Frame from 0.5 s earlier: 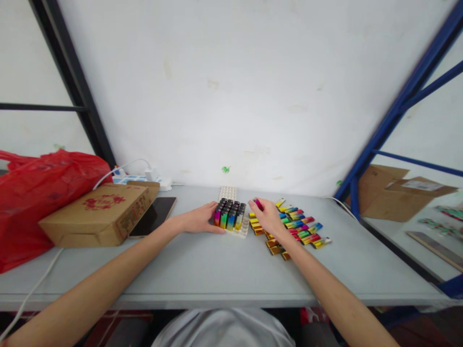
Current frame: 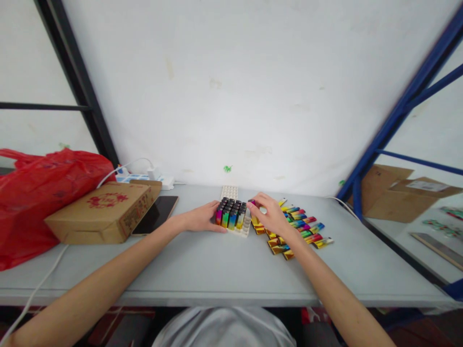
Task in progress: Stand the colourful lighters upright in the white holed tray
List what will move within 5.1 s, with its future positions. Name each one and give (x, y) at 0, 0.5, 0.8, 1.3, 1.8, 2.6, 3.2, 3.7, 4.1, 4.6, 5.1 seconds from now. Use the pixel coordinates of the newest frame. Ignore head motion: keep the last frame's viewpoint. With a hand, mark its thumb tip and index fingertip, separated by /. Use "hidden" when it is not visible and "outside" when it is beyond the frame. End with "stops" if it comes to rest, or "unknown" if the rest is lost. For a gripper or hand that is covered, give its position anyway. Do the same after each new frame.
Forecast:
purple and gold lighter: (255, 208) (241, 226) stops
gold rainbow lighter: (258, 214) (258, 214) (258, 214) (258, 214) (258, 214) (261, 210) (267, 203) (259, 203) (262, 201) (251, 210) (248, 211)
right hand: (247, 204)/(253, 212) (238, 219)/(241, 216) (239, 219)/(242, 214) (236, 222)/(238, 218) (268, 196)/(265, 197) (267, 211)/(266, 210) (267, 190)/(265, 192) (251, 199)/(263, 212) (254, 197)/(264, 210) (248, 202)/(255, 212) (251, 214)/(252, 218)

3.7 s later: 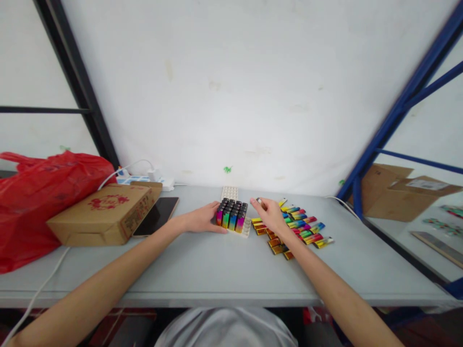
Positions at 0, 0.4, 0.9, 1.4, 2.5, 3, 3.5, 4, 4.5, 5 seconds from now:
gold rainbow lighter: (260, 203) (262, 202) (251, 210) stops
right hand: (251, 200)/(264, 212) (254, 198)/(264, 210) (248, 203)/(255, 213) (251, 215)/(253, 218) (264, 205)/(261, 203) (263, 208)/(262, 204) (270, 206)/(269, 206) (263, 197)/(261, 195) (260, 195)/(263, 200) (257, 192)/(263, 205)

